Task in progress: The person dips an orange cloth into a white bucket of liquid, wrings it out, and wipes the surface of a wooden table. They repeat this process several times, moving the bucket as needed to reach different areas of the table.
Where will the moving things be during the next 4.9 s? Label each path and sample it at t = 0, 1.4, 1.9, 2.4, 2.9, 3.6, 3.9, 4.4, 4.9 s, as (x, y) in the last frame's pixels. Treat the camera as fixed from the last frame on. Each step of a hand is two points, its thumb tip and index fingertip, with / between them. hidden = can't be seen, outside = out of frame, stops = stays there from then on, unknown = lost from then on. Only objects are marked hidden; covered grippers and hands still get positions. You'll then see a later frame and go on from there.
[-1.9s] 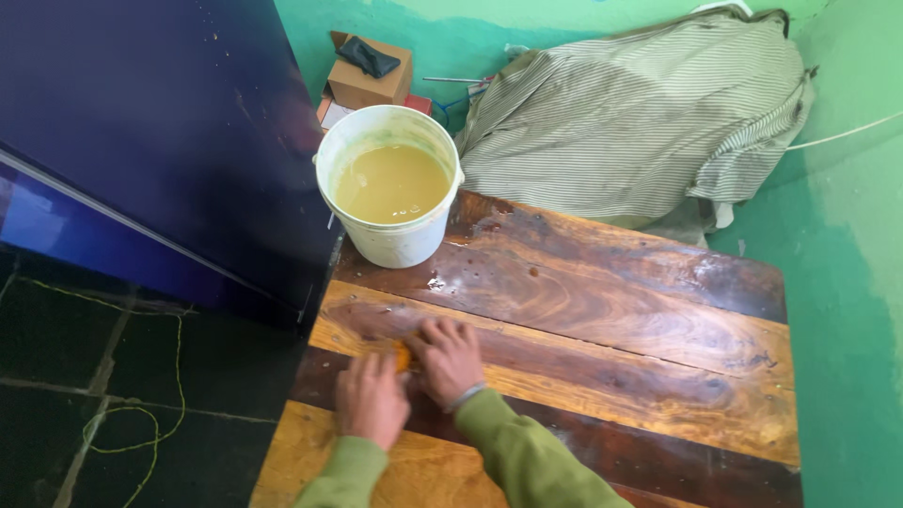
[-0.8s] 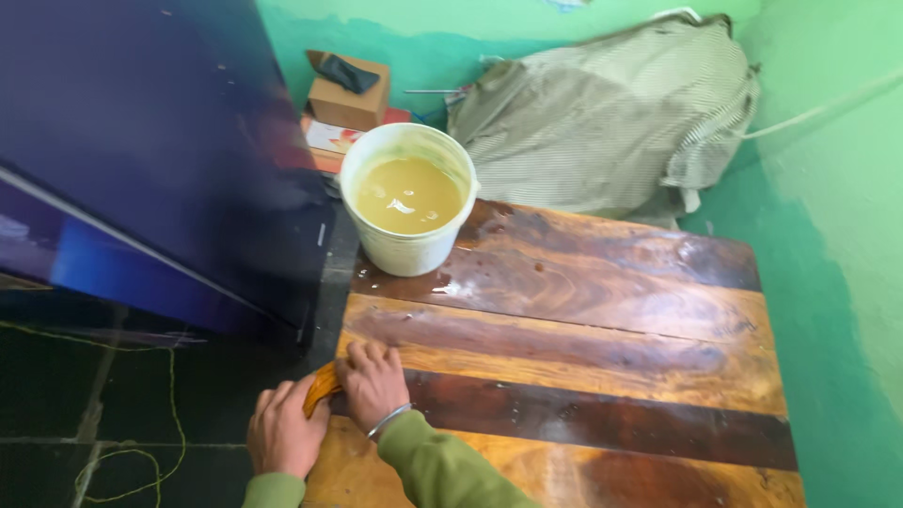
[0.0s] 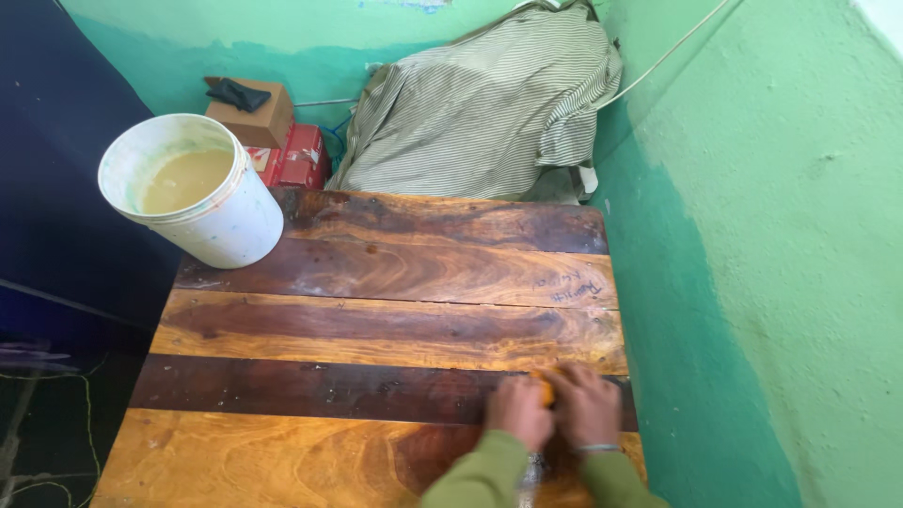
orange cloth: (543, 389) (320, 427) (574, 379) (597, 414) (309, 399) (331, 401) (522, 393) (540, 391) (241, 378)
left hand: (537, 408)/(534, 386) (331, 453)/(319, 433) (581, 405)/(572, 390) (574, 441)/(581, 426) (281, 422)/(304, 391) (334, 441)/(325, 414) (518, 437)/(517, 415) (529, 413)/(525, 400) (228, 402)/(236, 368)
right hand: (559, 397)/(547, 370) (327, 446)/(324, 401) (588, 398)/(585, 363) (607, 421)/(611, 419) (324, 424)/(328, 418) (344, 417)/(337, 386) (538, 407)/(532, 382) (545, 406)/(552, 405) (243, 390)/(253, 388)

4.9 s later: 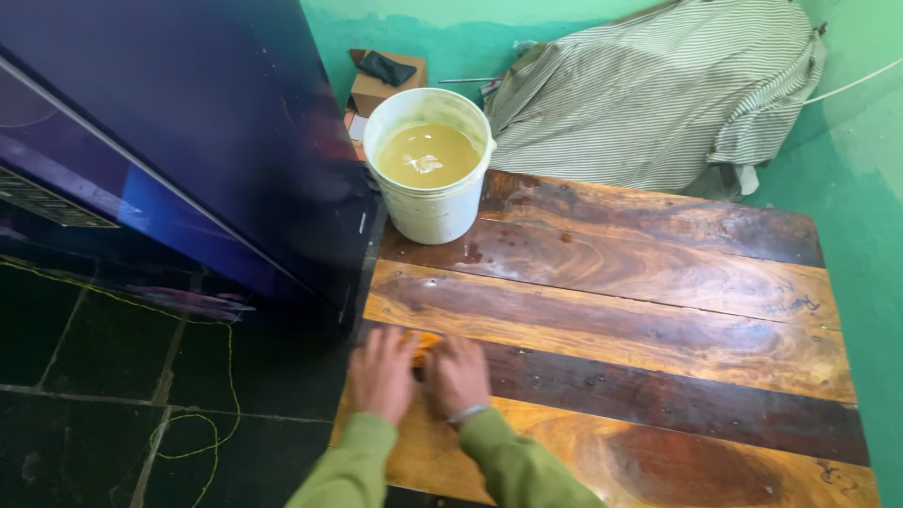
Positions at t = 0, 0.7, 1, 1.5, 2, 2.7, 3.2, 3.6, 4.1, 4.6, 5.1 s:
orange cloth: (420, 346) (500, 407) (678, 466) (727, 458) (588, 407) (552, 460) outside (738, 479) (458, 461) outside outside
left hand: (405, 366)/(413, 335) (506, 433)/(488, 404) (680, 493)/(665, 466) (707, 485)/(715, 440) (570, 415)/(600, 401) (535, 479)/(538, 438) outside (710, 500)/(740, 469) (455, 482)/(448, 443) outside/(750, 486) outside
right hand: (427, 358)/(434, 357) (519, 418)/(510, 381) (698, 472)/(690, 443) (738, 493)/(750, 444) (610, 434)/(607, 407) (578, 476)/(568, 441) outside (758, 506)/(766, 490) (476, 466)/(476, 450) outside/(775, 491) outside

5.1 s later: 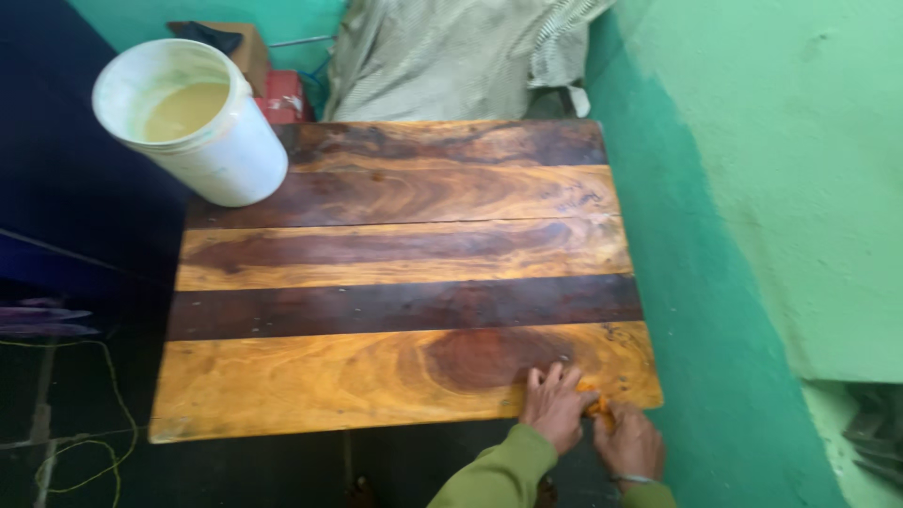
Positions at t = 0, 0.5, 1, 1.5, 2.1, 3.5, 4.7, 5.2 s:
orange cloth: (593, 399) (232, 392) (260, 390) (387, 315) (209, 174) (203, 308) (161, 417) (95, 345)
white plastic bucket: (192, 124) (192, 124) (192, 124) (192, 124) (192, 124) (203, 220) (152, 318) (105, 327)
left hand: (574, 418)/(596, 396) (210, 408)/(237, 376) (262, 413)/(253, 379) (369, 337)/(370, 304) (182, 165)/(173, 160) (193, 288)/(168, 273) (138, 396)/(113, 381) (114, 375)/(100, 320)
right hand: (594, 416)/(603, 407) (259, 406)/(262, 389) (256, 402)/(257, 367) (398, 310)/(406, 291) (203, 176)/(218, 127) (223, 309)/(244, 262) (172, 422)/(188, 366) (134, 323)/(107, 288)

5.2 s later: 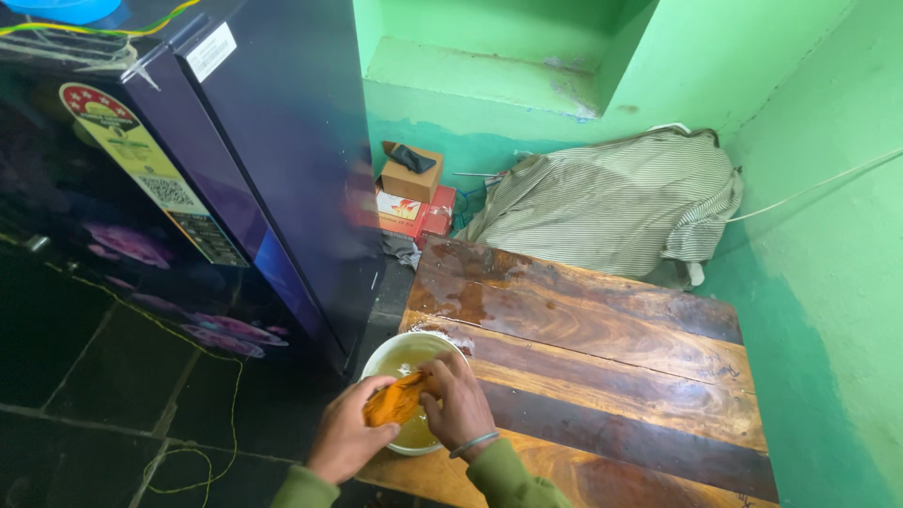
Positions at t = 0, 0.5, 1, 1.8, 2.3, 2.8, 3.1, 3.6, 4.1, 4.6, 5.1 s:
orange cloth: (395, 401) (413, 397) (427, 394) (401, 366) (408, 362) (412, 373) (416, 380) (424, 392) (421, 389) (418, 386) (415, 383)
left hand: (396, 426)/(390, 380) (408, 417)/(413, 410) (407, 392)/(409, 391) (387, 361)/(404, 347) (392, 355)/(401, 338) (384, 356)/(391, 358) (414, 406)/(406, 345) (415, 412)/(412, 376) (407, 413)/(411, 386) (400, 412)/(402, 388) (412, 399)/(411, 354)
right hand: (428, 393)/(423, 363) (439, 382)/(433, 372) (440, 377)/(437, 368) (424, 373)/(421, 343) (420, 382)/(429, 345) (419, 398)/(433, 364) (428, 398)/(437, 353) (432, 400)/(432, 358) (421, 411)/(426, 396) (414, 402)/(422, 389) (420, 392)/(418, 370)

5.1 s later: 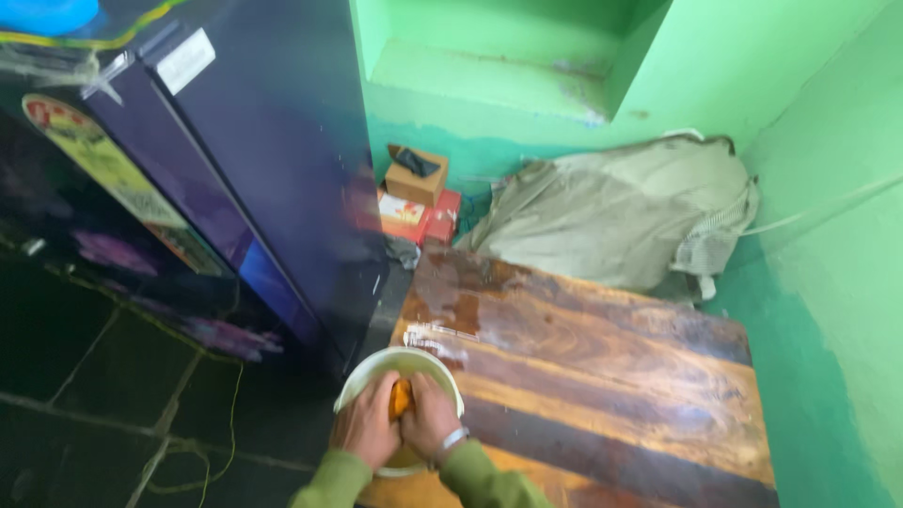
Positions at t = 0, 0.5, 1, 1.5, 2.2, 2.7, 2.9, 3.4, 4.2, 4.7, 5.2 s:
orange cloth: (401, 398) (412, 382) (571, 386) (691, 377) (715, 347) (715, 417) (707, 470) (691, 478) (692, 346) (635, 459) (656, 358)
left hand: (396, 414)/(397, 368) (409, 401)/(420, 353) (549, 391)/(573, 361) (695, 382)/(691, 360) (694, 352)/(713, 338) (707, 419)/(716, 408) (692, 465)/(708, 459) (662, 466)/(685, 466) (685, 350)/(693, 336) (621, 472)/(637, 460) (628, 376)/(651, 354)
right hand: (406, 407)/(404, 383) (438, 398)/(431, 375) (592, 389)/(587, 384) (714, 381)/(703, 376) (736, 356)/(728, 337) (722, 432)/(721, 412) (710, 488)/(714, 469) (681, 487)/(699, 475) (695, 354)/(702, 338) (645, 479)/(651, 459) (674, 365)/(673, 355)

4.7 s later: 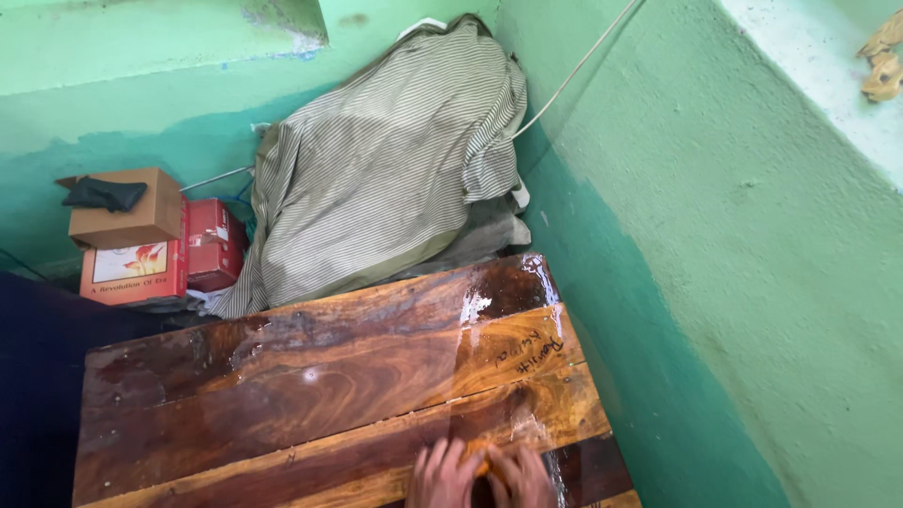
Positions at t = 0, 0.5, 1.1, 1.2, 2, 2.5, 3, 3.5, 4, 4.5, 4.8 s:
orange cloth: (477, 456) (463, 326) (429, 360) (425, 381) (519, 396) (540, 298) (574, 407) outside (566, 415) outside outside
left hand: (468, 480)/(480, 455) (447, 357)/(461, 320) (420, 380)/(427, 350) (418, 406)/(425, 374) (510, 409)/(515, 381) (518, 324)/(533, 290) (552, 437)/(565, 398) outside/(565, 503) (549, 434)/(557, 402) outside outside
right hand: (493, 474)/(491, 448) (478, 331)/(475, 318) (442, 364)/(435, 348) (441, 387)/(434, 370) (535, 401)/(528, 380) (551, 305)/(547, 287) (582, 417)/(580, 397) outside/(582, 501) (579, 425)/(574, 403) outside outside

